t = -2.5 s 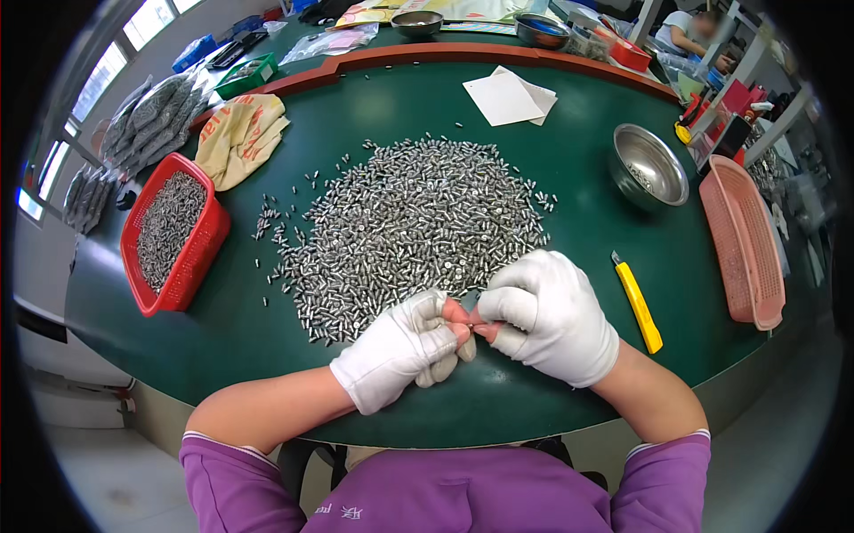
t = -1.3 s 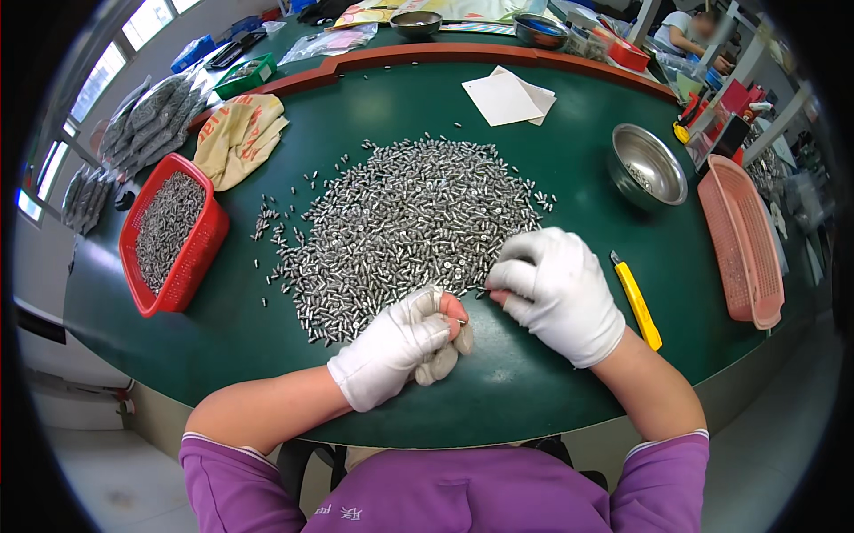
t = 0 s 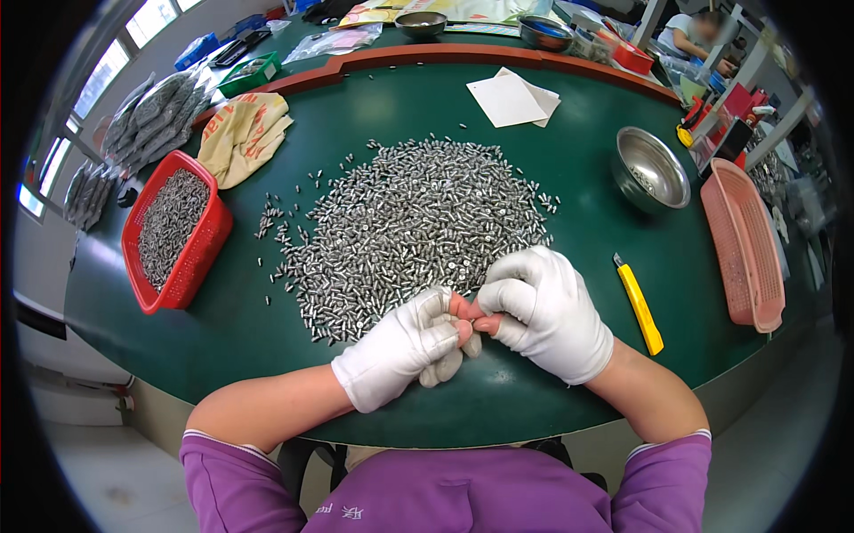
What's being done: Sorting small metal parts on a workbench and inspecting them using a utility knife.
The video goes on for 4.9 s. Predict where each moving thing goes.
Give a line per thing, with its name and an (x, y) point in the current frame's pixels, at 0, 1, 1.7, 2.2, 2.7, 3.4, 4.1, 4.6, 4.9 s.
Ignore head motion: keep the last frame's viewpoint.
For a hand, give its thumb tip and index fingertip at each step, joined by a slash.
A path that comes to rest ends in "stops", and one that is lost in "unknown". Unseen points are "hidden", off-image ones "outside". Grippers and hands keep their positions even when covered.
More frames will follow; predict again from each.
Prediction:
right hand: (480, 327)/(485, 307) (486, 320)/(492, 302) (508, 285)/(501, 267) (494, 307)/(501, 294) (591, 193)/(602, 190) (494, 312)/(492, 296) (519, 309)/(521, 300) (485, 329)/(480, 315) (513, 290)/(512, 280)

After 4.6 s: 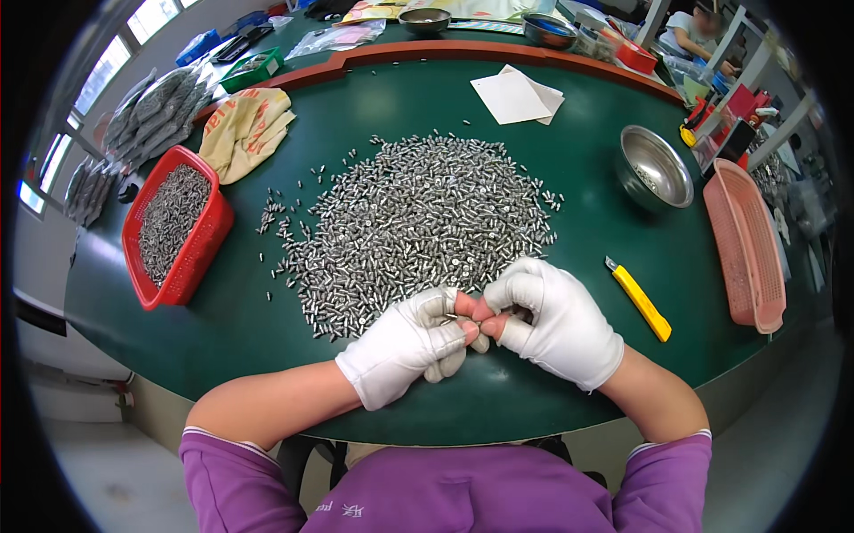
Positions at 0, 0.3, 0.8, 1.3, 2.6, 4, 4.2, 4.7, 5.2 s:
handful of small metal parts: (474, 325) (475, 321) (470, 321) (476, 321) (468, 317) (470, 319) (470, 318) (472, 322) (454, 319)
left hand: (474, 326)/(484, 319) (474, 319)/(481, 321) (468, 315)/(478, 316) (471, 324)/(470, 325) (463, 306)/(475, 326) (468, 312)/(478, 324) (464, 309)/(479, 324) (470, 316)/(473, 323) (473, 327)/(473, 316)
right hand: (488, 326)/(483, 312) (516, 287)/(515, 276) (512, 300)/(507, 292) (487, 322)/(492, 304) (577, 218)/(582, 209) (519, 284)/(522, 273) (524, 285)/(524, 277) (521, 294)/(525, 287) (522, 297)/(529, 292)

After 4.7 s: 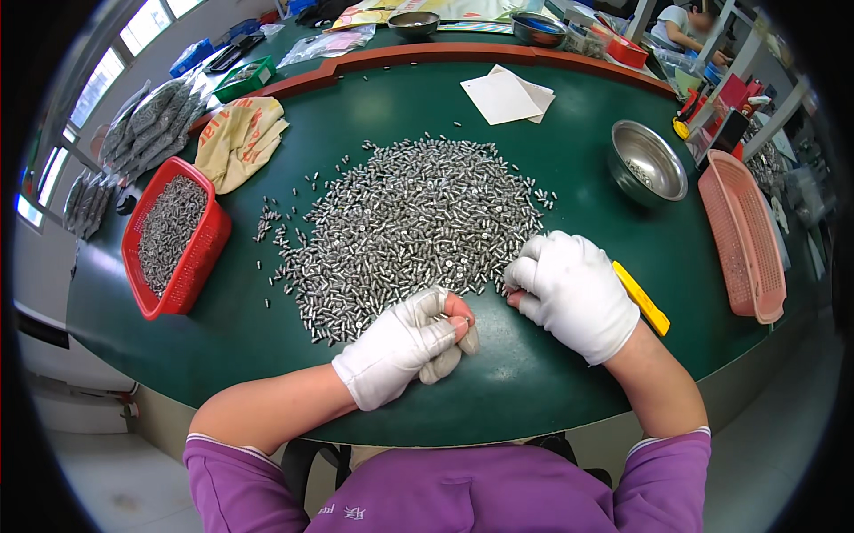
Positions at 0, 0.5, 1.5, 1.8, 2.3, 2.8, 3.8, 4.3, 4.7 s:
handful of small metal parts: (468, 322) (450, 320) (470, 325) stops
right hand: (517, 293)/(521, 286) (518, 296)/(525, 291) (482, 327)/(488, 312) (536, 253)/(541, 244) (587, 211)/(593, 207) (486, 330)/(481, 308) stops

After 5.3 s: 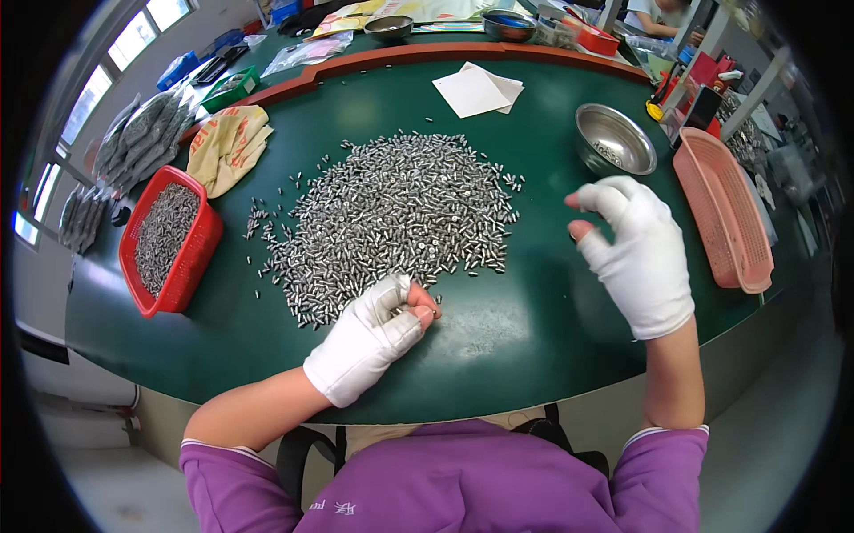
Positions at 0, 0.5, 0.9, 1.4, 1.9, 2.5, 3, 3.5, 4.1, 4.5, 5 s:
yellow utility knife: (613, 279) (616, 289) (478, 398) (457, 395) (457, 390) (418, 350) (635, 248) (744, 324) (548, 209) stops
handful of small metal parts: (432, 310) (420, 366) (417, 372) (418, 371) (416, 371) (245, 343) (337, 350) (384, 310) (434, 304) (431, 314) (446, 316)
left hand: (431, 321)/(429, 319) (416, 375)/(412, 365) (410, 378)/(409, 371) (406, 381)/(404, 374) (404, 381)/(404, 376) (234, 354)/(247, 336) (318, 351)/(330, 343) (379, 299)/(383, 310) (427, 291)/(428, 308) (442, 320)/(448, 321) (439, 309)/(448, 317)
right hand: (578, 232)/(581, 211) (628, 319)/(632, 308) (503, 439)/(490, 394) (488, 441)/(468, 394) (499, 442)/(470, 390) (416, 376)/(408, 336) (620, 270)/(612, 247) (721, 346)/(735, 322) (501, 275)/(507, 267) (474, 298)/(478, 285) (462, 318)/(463, 299)

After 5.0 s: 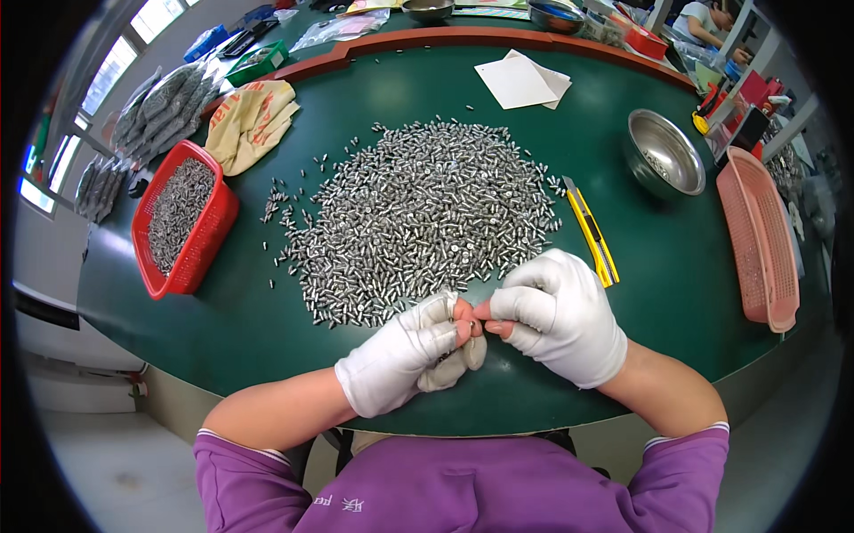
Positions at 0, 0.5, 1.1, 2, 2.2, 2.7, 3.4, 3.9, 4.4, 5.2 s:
handful of small metal parts: (471, 329) (462, 330) (459, 333) (470, 324) (469, 322) (454, 319) (466, 318) (465, 324) (460, 332) (458, 321)
left hand: (465, 322)/(473, 329) (463, 320)/(470, 328) (467, 322)/(485, 314) (467, 316)/(474, 320) (465, 315)/(475, 321) (472, 326)/(479, 313) (463, 311)/(473, 317) (466, 319)/(481, 317) (462, 314)/(474, 325) (471, 325)/(476, 311)
right hand: (488, 330)/(492, 312) (526, 268)/(528, 258) (515, 285)/(519, 276) (503, 292)/(501, 280) (516, 275)/(517, 266) (488, 316)/(492, 300) (505, 289)/(507, 276) (484, 333)/(489, 308) (499, 285)/(501, 273) (476, 325)/(479, 309)

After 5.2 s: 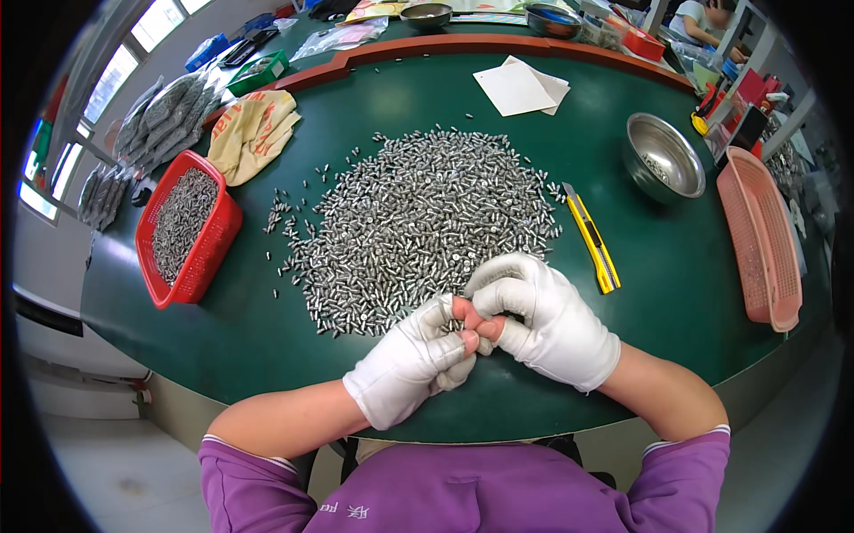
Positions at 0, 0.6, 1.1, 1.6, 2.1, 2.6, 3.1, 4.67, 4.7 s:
handful of small metal parts: (460, 329) (457, 345) (459, 331) (454, 347) (459, 329) (455, 348) (454, 349) hidden hidden
left hand: (473, 333)/(477, 318) (461, 319)/(479, 324) (470, 325)/(475, 327) (459, 318)/(479, 327) (473, 329)/(479, 325) (459, 315)/(472, 329) (464, 322)/(473, 329) (406, 390)/(403, 388) (410, 392)/(408, 388)
right hand: (478, 332)/(480, 317) (502, 294)/(503, 281) (492, 319)/(486, 300) (500, 299)/(498, 288) (490, 322)/(486, 304) (505, 299)/(501, 285) (505, 294)/(502, 276) (592, 255)/(608, 226) (594, 252)/(610, 227)

